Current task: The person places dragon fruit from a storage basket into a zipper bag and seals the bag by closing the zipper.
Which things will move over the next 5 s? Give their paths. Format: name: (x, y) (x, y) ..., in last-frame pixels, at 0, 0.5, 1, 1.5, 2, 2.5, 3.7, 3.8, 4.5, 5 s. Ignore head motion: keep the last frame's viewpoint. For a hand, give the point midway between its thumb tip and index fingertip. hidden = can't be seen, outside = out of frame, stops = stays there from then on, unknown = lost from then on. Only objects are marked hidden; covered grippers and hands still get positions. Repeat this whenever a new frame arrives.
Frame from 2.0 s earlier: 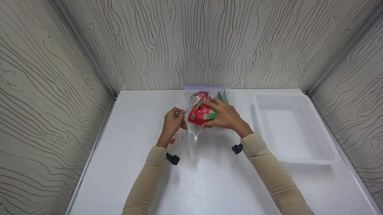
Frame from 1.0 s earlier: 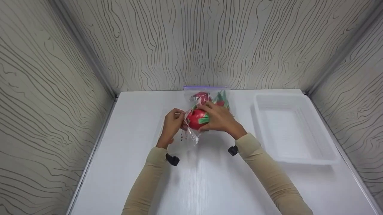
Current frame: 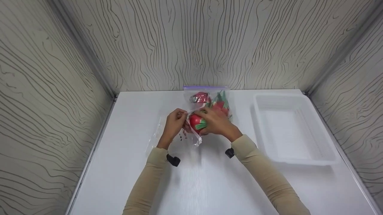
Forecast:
red dragon fruit: (197, 122) (195, 123) (194, 124) (193, 126) (192, 127) (191, 128) stops
right hand: (201, 128) (200, 129) (200, 130) (200, 130) (199, 132) (200, 131) (200, 129) (200, 129) (211, 127) (205, 141)

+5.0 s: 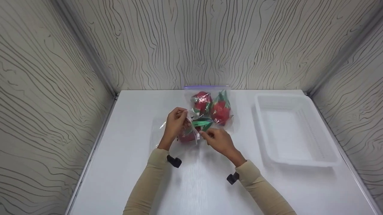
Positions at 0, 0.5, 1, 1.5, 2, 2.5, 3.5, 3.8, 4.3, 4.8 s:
clear zipper bag with pink zipper and red print: (180, 136) (178, 137) (179, 135) (181, 133) (185, 134) (187, 135) (187, 137) stops
left hand: (192, 117) (192, 118) (190, 112) (199, 109) (204, 116) (206, 118) (204, 119) (202, 117) (197, 114) (195, 110)
right hand: (207, 141) (202, 143) (202, 144) (201, 144) (201, 145) (202, 145) (202, 146) (203, 146) (211, 143) (217, 139)

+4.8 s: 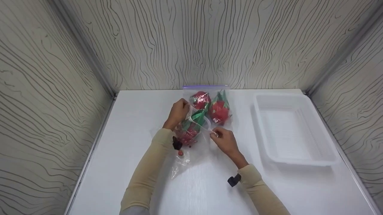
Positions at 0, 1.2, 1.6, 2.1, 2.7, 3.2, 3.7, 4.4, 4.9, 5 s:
red dragon fruit: (189, 132) (188, 135) (191, 135) (197, 134) (206, 130) (210, 131) (207, 133) (204, 134) stops
clear zipper bag with pink zipper and red print: (189, 139) (190, 132) (194, 128) (200, 125) (206, 121) (209, 122) (207, 123) stops
left hand: (193, 110) (186, 104) (184, 103) (183, 102) (181, 101) (181, 104) (180, 108) (178, 110) (183, 103) (188, 101)
right hand: (216, 139) (225, 132) (230, 128) (235, 123) (244, 112) (247, 109) (244, 111) (241, 112) stops

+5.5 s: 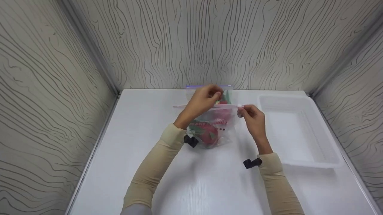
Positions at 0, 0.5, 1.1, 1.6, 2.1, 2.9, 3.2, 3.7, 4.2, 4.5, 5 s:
left hand: (226, 99) (240, 103) (245, 107) (246, 110) (245, 110) (242, 110) (239, 110) (237, 111) (234, 111) (232, 111) (228, 111)

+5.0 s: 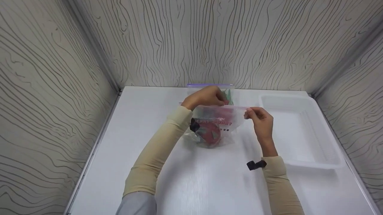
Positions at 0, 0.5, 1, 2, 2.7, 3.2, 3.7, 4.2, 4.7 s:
left hand: (230, 110) (224, 110) (220, 109) (213, 108) (208, 109) (205, 108) (202, 107) (197, 106) (192, 105)

